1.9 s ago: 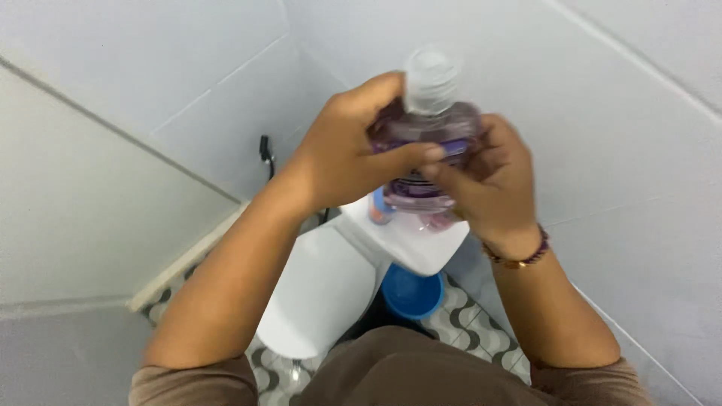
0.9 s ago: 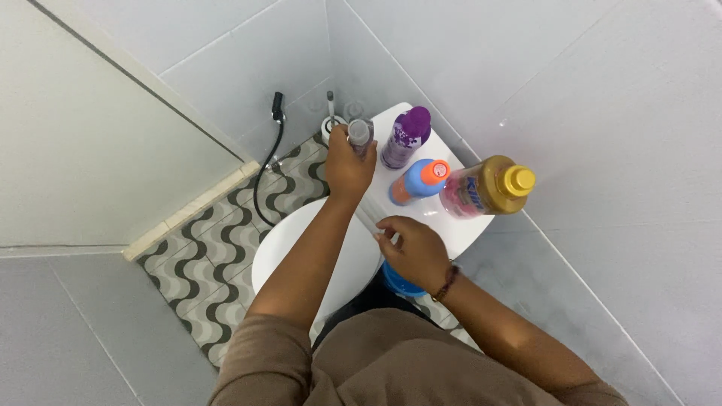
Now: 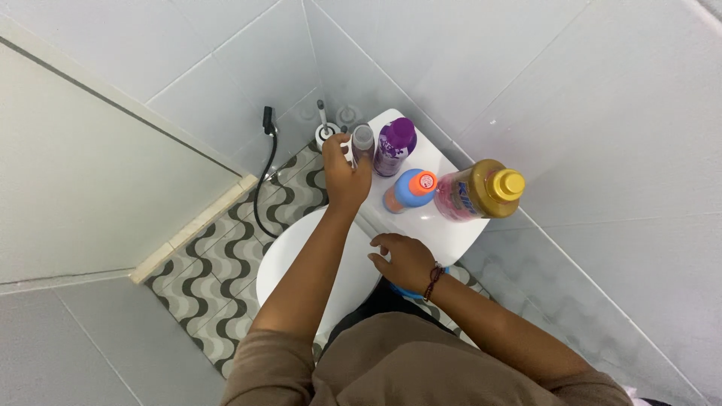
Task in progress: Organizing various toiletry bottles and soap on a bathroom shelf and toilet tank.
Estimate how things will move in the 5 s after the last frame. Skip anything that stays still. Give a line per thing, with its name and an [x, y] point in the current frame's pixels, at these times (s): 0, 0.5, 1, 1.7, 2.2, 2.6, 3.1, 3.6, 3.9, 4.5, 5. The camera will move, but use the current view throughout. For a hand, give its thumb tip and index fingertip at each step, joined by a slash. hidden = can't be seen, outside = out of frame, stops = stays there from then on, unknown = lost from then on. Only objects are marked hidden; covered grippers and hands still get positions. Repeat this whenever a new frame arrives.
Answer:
purple mouthwash bottle: [362, 144] hidden hidden hidden hidden [372, 157] stops
wooden scrub brush: hidden hidden outside outside outside [513, 250] [437, 241] [432, 233] [431, 231] [442, 240] [442, 240]
red checkered scrunchie: hidden hidden hidden outside outside [546, 245] [444, 223] [452, 206] stops
left hand: [363, 155]/[348, 139] [371, 124]/[353, 107] outside outside [671, 22]/outside [450, 251]/[436, 216] [429, 253]/[409, 223] [428, 252]/[414, 221] [416, 253]/[404, 228] [486, 159]/[488, 123] outside
right hand: [374, 253]/[374, 244] [374, 237]/[367, 223] outside outside outside [518, 282]/[557, 277] [438, 255]/[455, 257] [428, 249]/[446, 246] [434, 254]/[450, 252] [539, 154]/[553, 147] unknown

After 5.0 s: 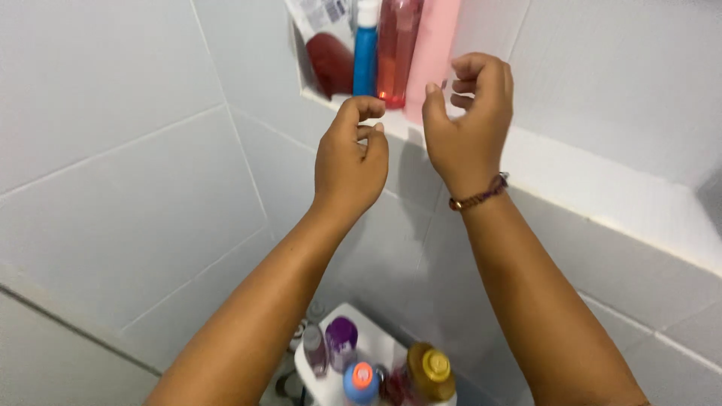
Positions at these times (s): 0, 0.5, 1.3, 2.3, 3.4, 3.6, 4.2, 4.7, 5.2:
pink squeeze tube: [432, 51] [443, 14] [412, 222] [373, 316] [375, 323] stops
red translucent pump bottle: [396, 51] [396, 51] [396, 51] [396, 51] [396, 51] [396, 51] [400, 27] [391, 108] [312, 248]
left hand: [375, 129]/[381, 110] [405, 93]/[404, 70] [405, 224]/[404, 197] [364, 298]/[368, 300] [353, 107]/[357, 107] [364, 64]/[368, 44] [374, 69]/[360, 42] [362, 87]/[349, 98] [348, 216]/[337, 223]
right hand: [430, 90]/[456, 70] [407, 84]/[453, 43] [385, 261]/[390, 230] [386, 309]/[388, 307] [390, 94]/[402, 71] [383, 67]/[427, 29] [384, 70]/[434, 32] [413, 110]/[424, 116] [337, 231]/[338, 212]

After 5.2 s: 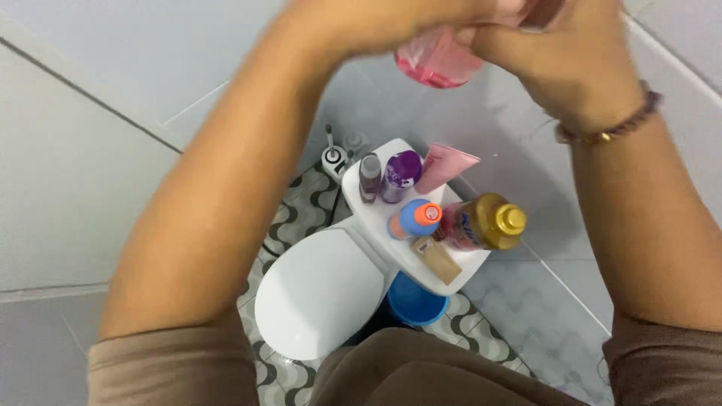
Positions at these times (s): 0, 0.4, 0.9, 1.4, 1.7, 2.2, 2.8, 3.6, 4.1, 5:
red translucent pump bottle: [446, 47] [406, 94] [400, 140] [404, 151] [394, 150] stops
left hand: [502, 3]/[464, 20] [415, 108]/[411, 85] [407, 146]/[403, 141] [406, 148]/[413, 132] [351, 117]/[356, 98] [139, 326]/[161, 291] [127, 375]/[153, 353] [119, 242]/[150, 232] [206, 200]/[232, 203] [317, 314]/[346, 329]
right hand: [460, 34]/outside [415, 112]/[418, 99] [403, 156]/[415, 142] [416, 152]/[413, 137] [420, 138]/[416, 121] [411, 244]/[416, 229] outside [99, 269]/[93, 259] [174, 223]/[179, 211] [299, 349]/[313, 348]

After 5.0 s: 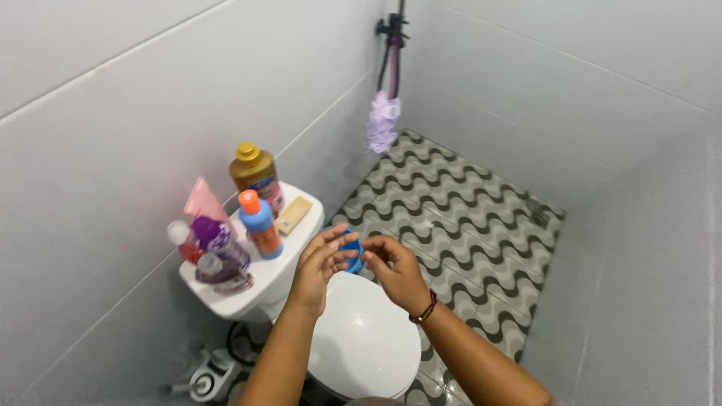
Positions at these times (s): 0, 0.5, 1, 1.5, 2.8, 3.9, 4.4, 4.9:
small blue bottle with white cap: hidden hidden hidden hidden outside outside [4, 161] [153, 264]
left hand: [336, 243]/[344, 227] [319, 196]/[334, 185] [252, 173]/[273, 163] [245, 172]/[268, 162] [225, 172]/[245, 161] outside outside [158, 269]/[141, 261]
right hand: [366, 253]/[362, 243] [349, 210]/[348, 200] [284, 194]/[283, 184] [274, 192]/[272, 186] [263, 175]/[262, 165] outside outside/[9, 161] [186, 232]/[181, 218]

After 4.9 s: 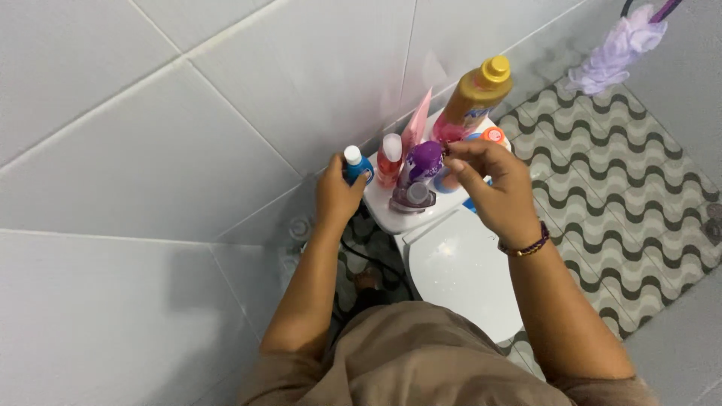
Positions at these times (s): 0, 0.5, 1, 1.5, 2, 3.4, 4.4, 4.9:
white and maroon refill pouch: outside outside outside outside outside [584, 245] [440, 240] [459, 256]
left hand: [366, 174]/[349, 159] [370, 174]/[357, 164] [374, 179]/[363, 162] [329, 142]/[310, 117] outside [566, 258]/[558, 245] [449, 275]/[436, 259] [447, 263]/[439, 249]
right hand: [448, 164]/[448, 147] [453, 179]/[452, 166] [438, 171]/[437, 157] [359, 26]/outside outside [632, 288]/[656, 253] [466, 248]/[467, 243] [484, 266]/[481, 253]

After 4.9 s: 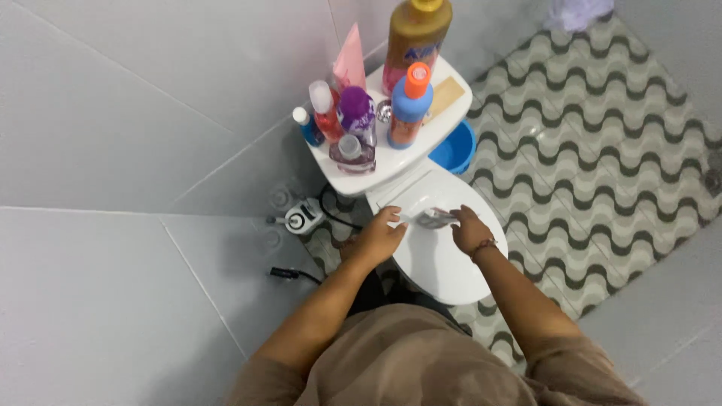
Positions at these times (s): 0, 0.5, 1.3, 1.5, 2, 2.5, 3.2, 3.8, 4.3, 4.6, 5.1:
wooden scrub brush: [444, 96] [444, 96] [444, 96] [444, 96] [444, 96] [444, 96] [444, 96] [444, 96] [444, 96] [444, 96] [446, 130]
white Clear shampoo bottle: hidden hidden hidden hidden outside [452, 235] [424, 246] [429, 245] [434, 242] stops
left hand: [405, 225]/[399, 211] [265, 45]/[256, 6] unknown
right hand: [453, 227]/[451, 214] [284, 29]/[271, 17] outside unknown

